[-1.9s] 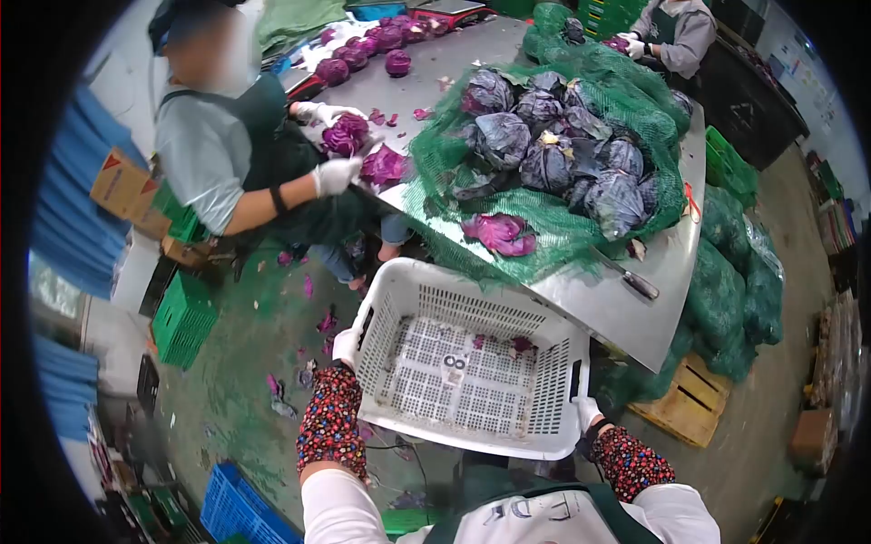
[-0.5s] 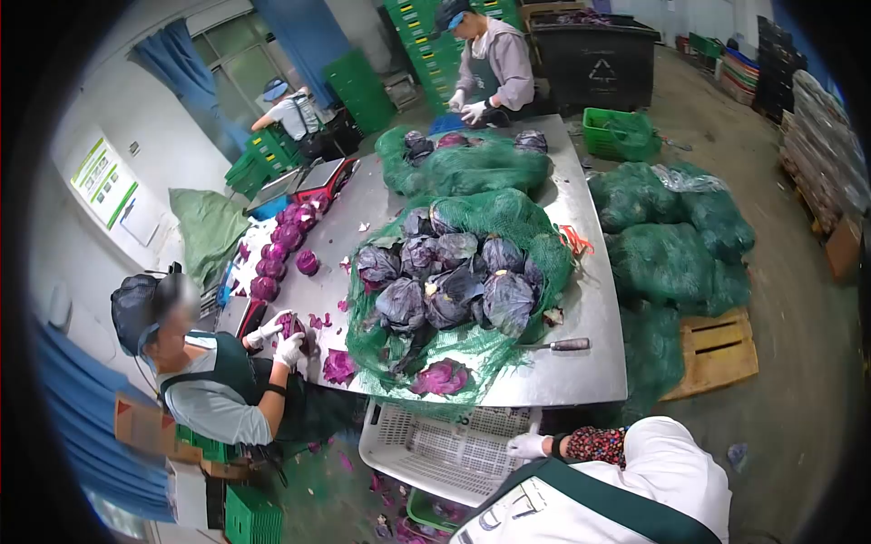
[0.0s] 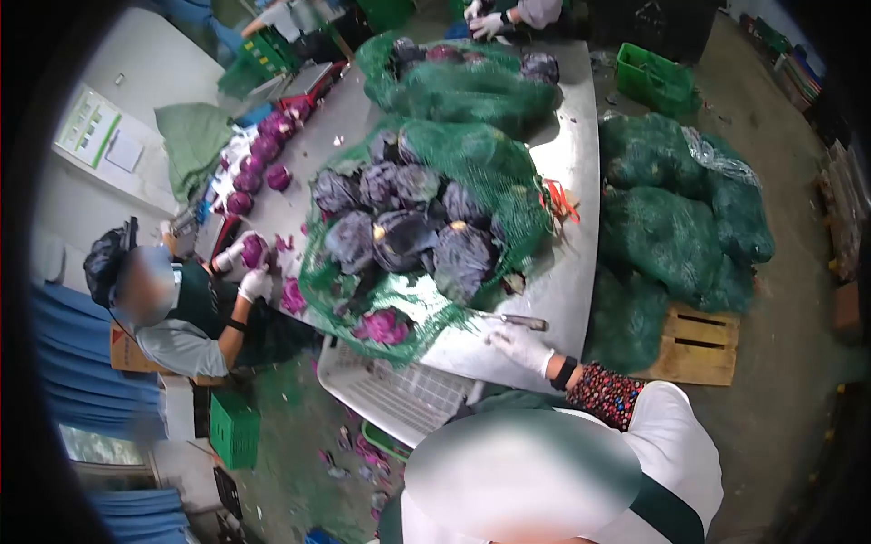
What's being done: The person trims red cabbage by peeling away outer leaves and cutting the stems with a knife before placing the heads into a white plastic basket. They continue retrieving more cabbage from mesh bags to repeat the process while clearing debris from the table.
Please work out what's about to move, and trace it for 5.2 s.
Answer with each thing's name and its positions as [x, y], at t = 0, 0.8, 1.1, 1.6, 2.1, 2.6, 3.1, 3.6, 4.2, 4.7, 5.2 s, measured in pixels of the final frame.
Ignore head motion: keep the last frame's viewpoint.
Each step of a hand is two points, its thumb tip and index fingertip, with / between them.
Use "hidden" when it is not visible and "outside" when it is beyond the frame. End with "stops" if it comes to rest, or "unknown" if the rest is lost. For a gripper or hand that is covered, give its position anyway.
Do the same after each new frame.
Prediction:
knife: [514, 321] [505, 310] [491, 252] [483, 265] [472, 286] [436, 308] [444, 321] [459, 326] hidden hidden [449, 293]
red cabbage head: [463, 261] [463, 261] [468, 255] [450, 285] [432, 327] [428, 323] [424, 318] [425, 312] [411, 338] [423, 348] [434, 334]
left hand: [398, 459]/[398, 460] [378, 339]/[380, 332] [458, 250]/[428, 250] [424, 295]/[408, 278] [439, 336]/[399, 319] [427, 325]/[397, 313] [417, 316]/[396, 303] [418, 310]/[402, 299] [404, 351]/[367, 330] [431, 355]/[403, 326] [440, 346]/[412, 316]
right hand: [490, 340]/[488, 339] [524, 331]/[524, 322] [493, 277]/[497, 270] [473, 289]/[477, 271] [480, 314]/[484, 300] [454, 324]/[460, 316] [460, 328]/[463, 317] [464, 322]/[470, 308] [477, 303]/[482, 307] [437, 337]/[437, 312] [453, 307]/[457, 300]

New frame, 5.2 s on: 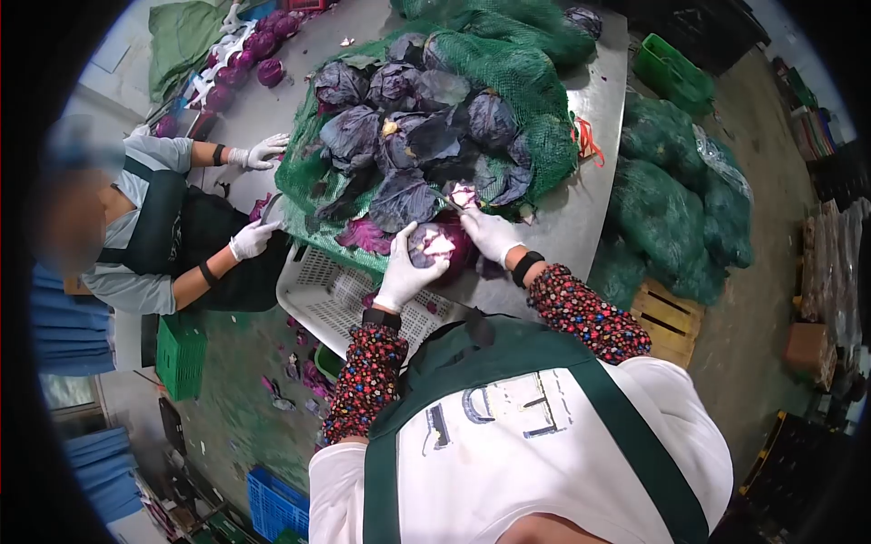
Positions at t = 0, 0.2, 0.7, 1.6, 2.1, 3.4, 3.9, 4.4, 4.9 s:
knife: [456, 208] [457, 219] [460, 246] [471, 220] [456, 254] [456, 198] [444, 250] [464, 223] [460, 233]
red cabbage head: [437, 249] [414, 270] [441, 271] [445, 273] [444, 267] [455, 263] [442, 264] stops
cupped purple cabbage leaf: [461, 245] [455, 226] [490, 177] stops
left hand: [443, 263]/[412, 225] [411, 292]/[386, 257] [457, 293]/[417, 244] [455, 291]/[418, 249] [458, 279]/[416, 248] [468, 277]/[447, 242] [453, 274]/[422, 241] stops
right hand: [463, 222]/[464, 217] [477, 212]/[481, 207] [462, 260]/[462, 246] [486, 239]/[486, 232] [459, 263]/[465, 226] [462, 220]/[463, 211] [457, 262]/[466, 227] [470, 248]/[483, 234] [482, 251]/[485, 238]

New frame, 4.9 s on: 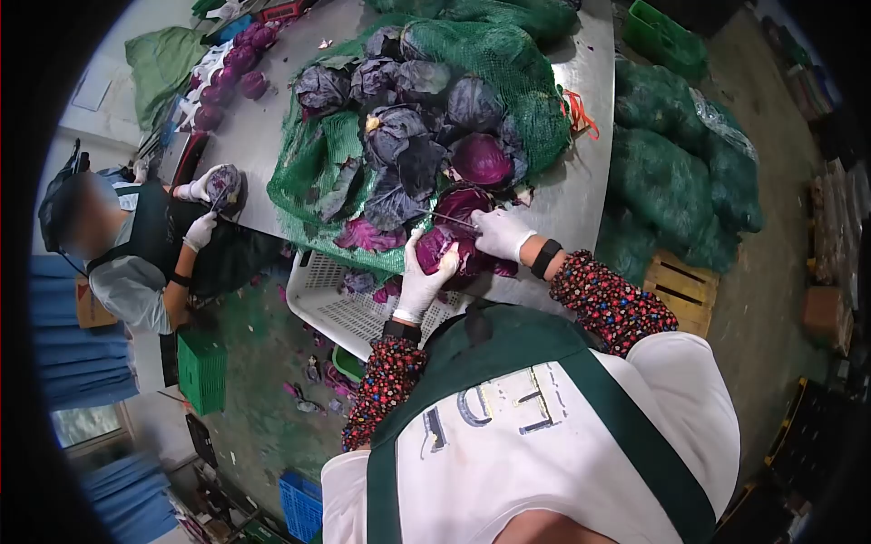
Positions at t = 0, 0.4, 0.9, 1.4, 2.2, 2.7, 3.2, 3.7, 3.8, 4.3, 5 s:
knife: [456, 222] [450, 223] [450, 220] [454, 193] [459, 229] [440, 232] [442, 253] [437, 254] [436, 253] [447, 216] [428, 220]
left hand: [455, 261]/[422, 233] [455, 260]/[426, 231] [452, 268]/[423, 232] [451, 268]/[425, 230] [452, 289]/[418, 243] [457, 286]/[412, 242] [463, 286]/[410, 240] [460, 281]/[415, 231] [459, 280]/[416, 230] [465, 272]/[415, 231] [458, 293]/[408, 247]
right hand: [480, 238]/[482, 224] [445, 234]/[455, 219] [452, 247]/[462, 225] [463, 225]/[471, 225] [461, 257]/[466, 232] [457, 240]/[460, 233] [465, 263]/[462, 228] [463, 264]/[454, 227] [461, 261]/[454, 227] [458, 226]/[461, 220] [443, 255]/[441, 208]

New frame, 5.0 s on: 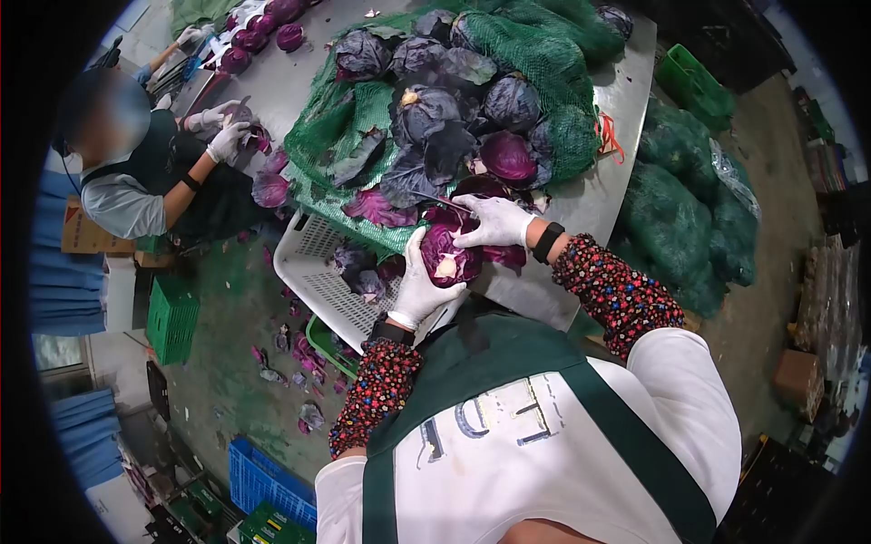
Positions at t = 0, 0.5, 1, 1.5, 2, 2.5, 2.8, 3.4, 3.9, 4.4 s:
knife: [446, 204] [441, 208] [457, 198] [482, 210] [531, 247] [520, 239] [536, 238] [503, 217] [509, 206] [502, 214]
red cabbage head: [450, 254] [455, 246] [450, 250] [464, 244] [506, 229] [520, 221] [522, 221] [484, 255] [496, 237] [469, 259]
left hand: [462, 284]/[421, 227] [461, 276]/[431, 216] [462, 285]/[425, 227] [473, 287]/[442, 228] [497, 261]/[502, 196] [518, 253]/[507, 189] [525, 254]/[508, 190] [482, 285]/[473, 222] [505, 262]/[480, 208] [466, 296]/[440, 241]
right hand: [456, 242]/[461, 196] [464, 232]/[460, 216] [464, 211]/[470, 202] [487, 231]/[492, 215] [532, 266]/[539, 260] [529, 266]/[538, 263] [544, 255]/[548, 249] [510, 248]/[512, 243] [520, 239]/[518, 222] [509, 232]/[511, 228]

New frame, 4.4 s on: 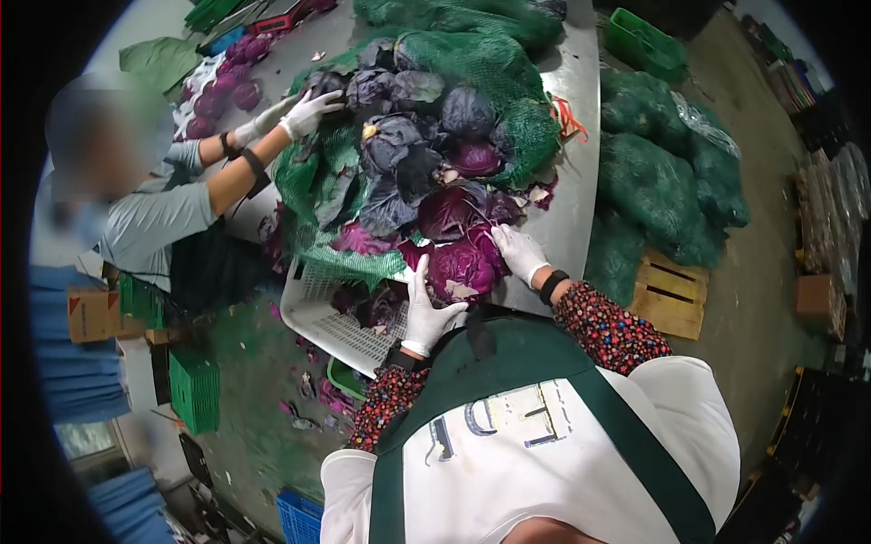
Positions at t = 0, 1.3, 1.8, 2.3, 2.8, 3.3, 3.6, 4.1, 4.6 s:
knife: [483, 219] [448, 179] [447, 218] hidden hidden hidden [421, 212] [394, 208] [396, 187]
red cabbage head: [460, 269] [457, 215] [431, 258] [414, 257] [436, 258] [433, 254] [409, 264] [324, 279] [358, 267]
left hand: [466, 305]/[429, 259] [472, 237]/[421, 208] [445, 277]/[397, 244] [442, 273]/[398, 241] [459, 277]/[407, 240] [465, 276]/[429, 234] [424, 279]/[389, 253] [291, 301]/[304, 264] [316, 286]/[338, 246]
right hand: [493, 235]/[495, 230] [464, 194]/[461, 191] [462, 229]/[465, 210] [428, 254]/[414, 227] [405, 221]/[419, 211] [425, 223]/[429, 207] [430, 225]/[434, 211] [401, 230]/[412, 204] [410, 242]/[420, 238]

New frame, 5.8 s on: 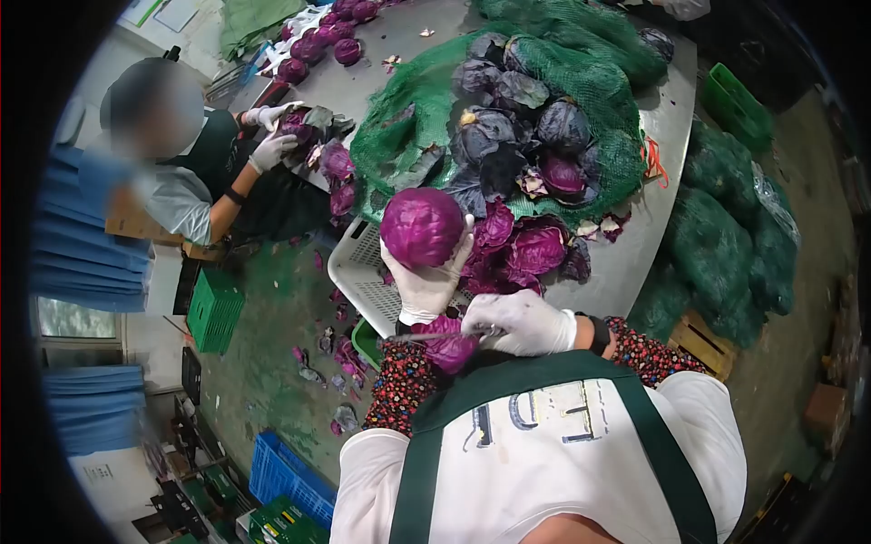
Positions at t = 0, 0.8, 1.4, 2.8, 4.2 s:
knife: [438, 336] [546, 181] [587, 193] [513, 188] [490, 278]
red cabbage head: [422, 228] [494, 224] [448, 200] [370, 29] [370, 29]
red cabbage head: [487, 136] [487, 136] [487, 136] [487, 136] [447, 155]
cupped purple cabbage leaf: [563, 177] [563, 177] [563, 177] [523, 207] hidden
left hand: [380, 233]/[431, 207] [479, 281]/[452, 206] [407, 171]/[466, 170] [478, 285]/[494, 258] [412, 152]/[435, 156]
right hand: [483, 341]/[473, 327] [561, 207]/[544, 247] [582, 222]/[568, 230] [531, 223]/[532, 211] [523, 289]/[514, 274]

